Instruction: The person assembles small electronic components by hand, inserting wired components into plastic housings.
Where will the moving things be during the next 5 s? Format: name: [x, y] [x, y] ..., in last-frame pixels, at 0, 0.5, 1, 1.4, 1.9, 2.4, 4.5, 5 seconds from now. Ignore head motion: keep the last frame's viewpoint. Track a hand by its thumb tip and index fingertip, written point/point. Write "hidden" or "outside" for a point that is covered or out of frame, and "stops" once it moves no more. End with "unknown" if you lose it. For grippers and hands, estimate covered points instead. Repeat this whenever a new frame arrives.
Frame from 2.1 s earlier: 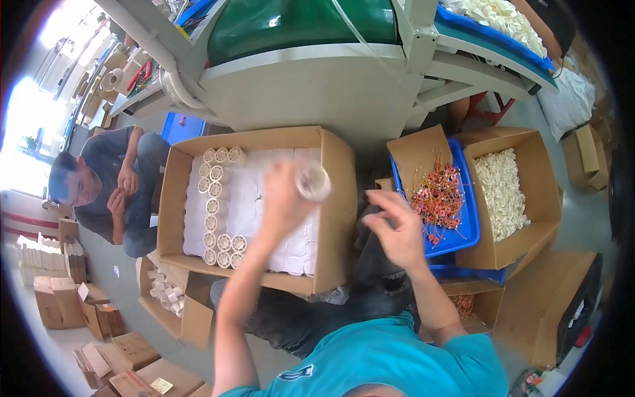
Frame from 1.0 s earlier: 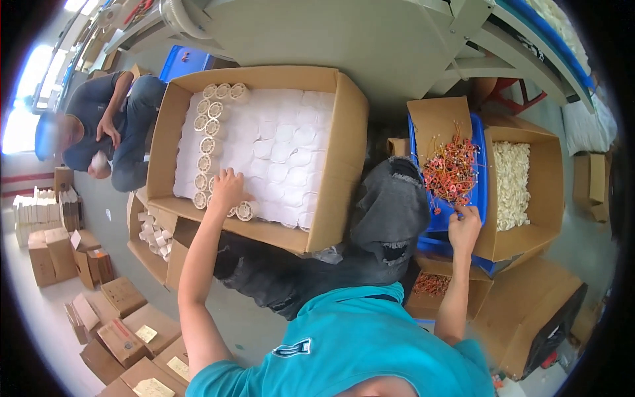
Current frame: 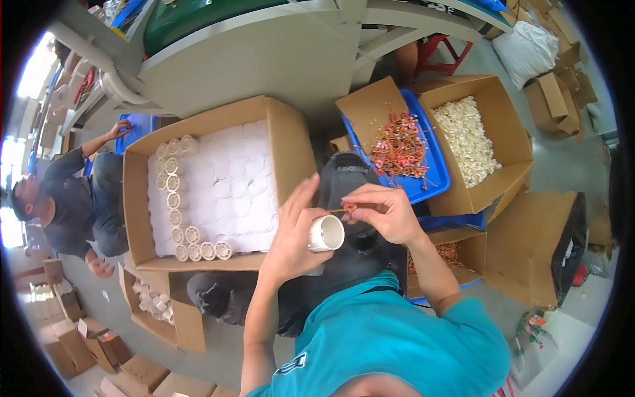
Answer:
white plastic housing: [326, 233] [256, 239] [259, 234] [281, 222] [293, 215] [301, 211] hidden outside
white plastic housing: [224, 249] [224, 249] [224, 249] [224, 249] [224, 249] [224, 249] [226, 246] [296, 247]
small component with orange wires: [345, 208] [316, 201] [309, 227] [291, 224] hidden hidden hidden hidden
small component with orange wires: hidden hidden hidden hidden hidden hidden [452, 165] [331, 206]
left hand: [329, 240]/[322, 210] [288, 231]/[257, 216] [292, 222]/[258, 212] [303, 220]/[283, 204] [313, 220]/[299, 201] [317, 224]/[305, 205] [237, 251]/[222, 238] [319, 253]/[298, 218]
right hand: [355, 211]/[348, 202] [328, 208]/[325, 190] [319, 229]/[312, 215] [304, 231]/[299, 220] [302, 226]/[297, 217] [304, 225]/[301, 220] [450, 169]/[451, 158] [343, 213]/[332, 199]

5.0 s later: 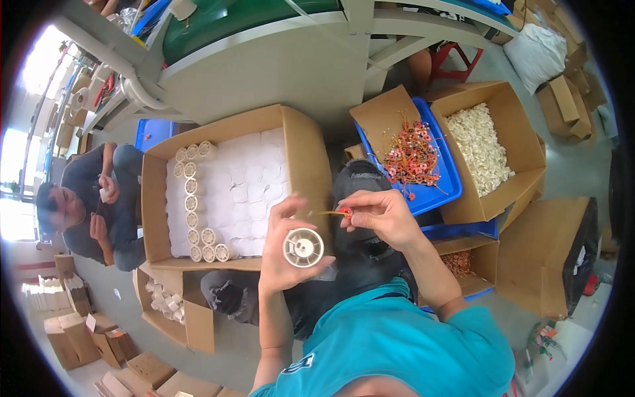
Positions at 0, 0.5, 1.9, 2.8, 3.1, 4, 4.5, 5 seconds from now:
white plastic housing: [303, 248] [288, 231] [314, 221] [298, 194] [175, 38] [180, 11] stops
white plastic housing: [222, 252] [222, 252] [222, 252] [222, 252] [222, 252] [225, 255] [224, 249] [314, 217]
small component with orange wires: [340, 211] [338, 202] [311, 220] hidden hidden hidden hidden hidden
small component with orange wires: hidden hidden hidden hidden [427, 179] [432, 184] [431, 179] [432, 163]
left hand: [329, 257]/[309, 223] [313, 234]/[288, 215] [324, 220]/[311, 201] [307, 196]/[287, 171] [198, 39]/[170, 29] [241, 254]/[225, 237] [240, 241]/[234, 226] [343, 235]/[340, 201]
right hand: [352, 219]/[342, 205] [346, 206]/[346, 191] [318, 226]/[311, 216] [336, 205]/[331, 190] [427, 185]/[428, 178] [433, 186]/[434, 181] [432, 184]/[435, 176] [434, 172]/[434, 159]

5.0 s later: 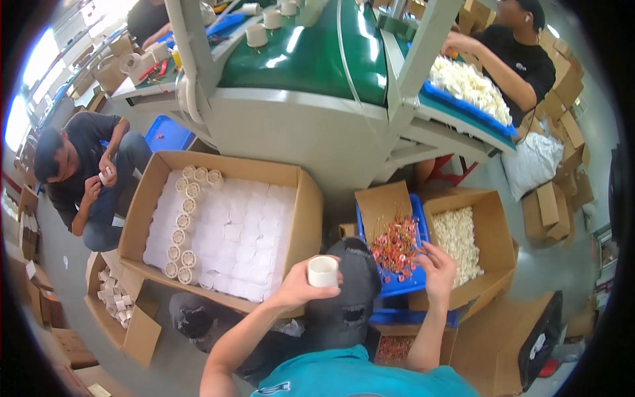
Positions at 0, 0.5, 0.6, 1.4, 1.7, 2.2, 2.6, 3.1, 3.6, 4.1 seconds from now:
white plastic housing: [322, 272] [317, 288] [315, 293] [298, 271] [299, 272] [317, 272] [316, 274] [319, 273] [328, 269] [337, 259]
small component with orange wires: [418, 250] [347, 270] [343, 273] [330, 279] [330, 277] [318, 273] hidden hidden hidden hidden
left hand: [332, 294]/[335, 265] [328, 309]/[326, 282] [325, 312]/[323, 284] [308, 270]/[296, 250] [309, 270]/[297, 251] [317, 275]/[316, 255] [319, 277]/[319, 256] [323, 275]/[323, 255] [328, 274]/[332, 253] [340, 268]/[343, 243]
right hand: [418, 258]/[420, 247] [352, 275]/[349, 265] [351, 276]/[348, 267] [338, 285]/[339, 273] [338, 284]/[338, 272] [324, 281]/[324, 271] [318, 279]/[315, 269] [318, 277]/[317, 267] [326, 271]/[326, 262] [340, 260]/[340, 251]

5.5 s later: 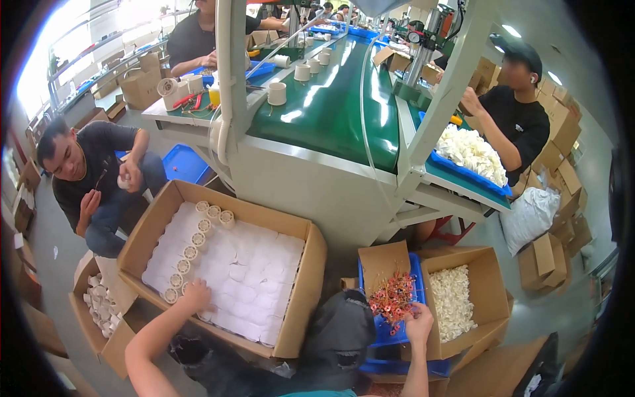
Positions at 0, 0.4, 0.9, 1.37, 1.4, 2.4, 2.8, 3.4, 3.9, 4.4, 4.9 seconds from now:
white plastic housing: [188, 289] [210, 293] [255, 298] [302, 337] [301, 337] [299, 331] [298, 316] [299, 317] [303, 321] [310, 326] [316, 324]
small component with orange wires: [410, 310] [430, 309] [365, 305] [324, 331] [323, 334] [333, 319] [341, 317] [321, 321] [314, 324] hidden hidden
left hand: [215, 303]/[206, 288] [197, 299]/[195, 287] [261, 314]/[254, 287] [316, 354]/[310, 337] [316, 354]/[309, 336] [317, 345]/[307, 324] [306, 321]/[298, 300] [301, 322]/[298, 302] [307, 331]/[305, 307] [314, 328]/[314, 312] [318, 327]/[319, 311]
right hand: [408, 315]/[411, 307] [426, 312]/[428, 306] [372, 313]/[368, 305] [333, 332]/[327, 324] [333, 333]/[327, 326] [344, 320]/[344, 314] [355, 319]/[358, 309] [333, 328]/[331, 317] [327, 332]/[323, 319] [308, 331]/[307, 321] [314, 328]/[313, 320]

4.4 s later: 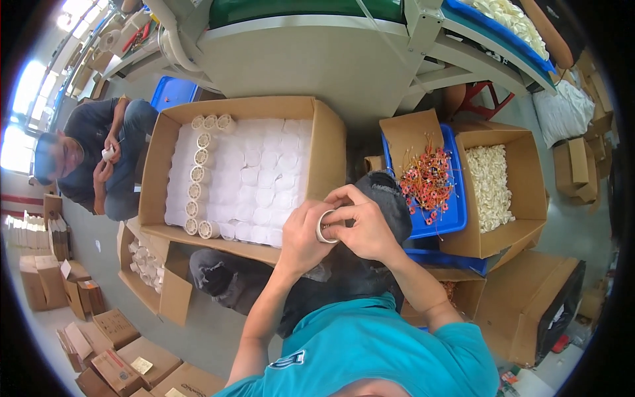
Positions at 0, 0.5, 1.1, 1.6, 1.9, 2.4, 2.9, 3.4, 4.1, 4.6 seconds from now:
white plastic housing: [329, 226] [335, 224] [350, 216] [321, 134] outside outside outside stops
white plastic housing: [206, 229] [206, 229] [206, 229] [206, 229] [207, 229] [207, 228] [208, 228] [235, 206] [233, 296] [248, 300]
small component with orange wires: hidden hidden hidden hidden hidden [431, 211] [461, 198] [490, 184] [266, 277] [287, 263]
left hand: [338, 227]/[332, 207] [342, 225]/[338, 206] [349, 221]/[351, 199] [321, 143]/[307, 112] outside [245, 3]/outside [231, 232]/[215, 214] [251, 219]/[247, 197] [265, 302]/[249, 276] [279, 302]/[258, 278]
right hand: [330, 233]/[326, 221] [335, 228]/[334, 217] [347, 220]/[345, 210] [399, 188]/[398, 174] [437, 214]/[440, 211] [433, 218]/[436, 208] [465, 206]/[465, 198] [492, 192]/[495, 181] [274, 283]/[263, 274] [296, 266]/[289, 257]

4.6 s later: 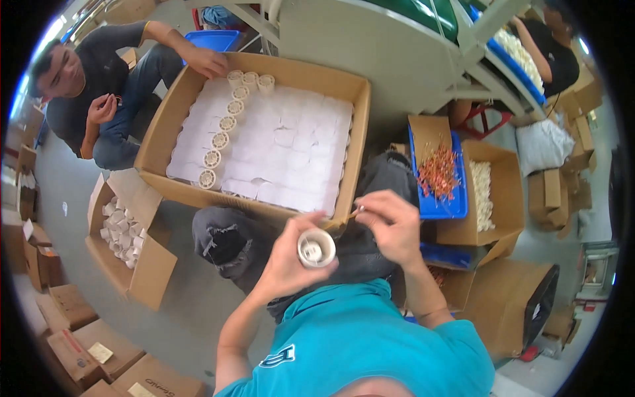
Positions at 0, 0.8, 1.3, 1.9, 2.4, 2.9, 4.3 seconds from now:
white plastic housing: [316, 248] [303, 260] [324, 278] [330, 269] [341, 238] [360, 165] outside
small component with orange wires: [354, 212] [327, 262] hidden hidden hidden hidden hidden
left hand: [335, 259]/[317, 229] [320, 252]/[299, 239] [328, 265]/[321, 256] [334, 262]/[330, 249] [343, 242]/[341, 223] [358, 177]/[362, 153] [302, 88]/[292, 67]
right hand: [362, 216]/[360, 204] [343, 266]/[344, 256] [318, 281]/[317, 270] [330, 268]/[324, 261] [341, 240]/[337, 231] [357, 167]/[355, 160] [434, 206]/[439, 200]

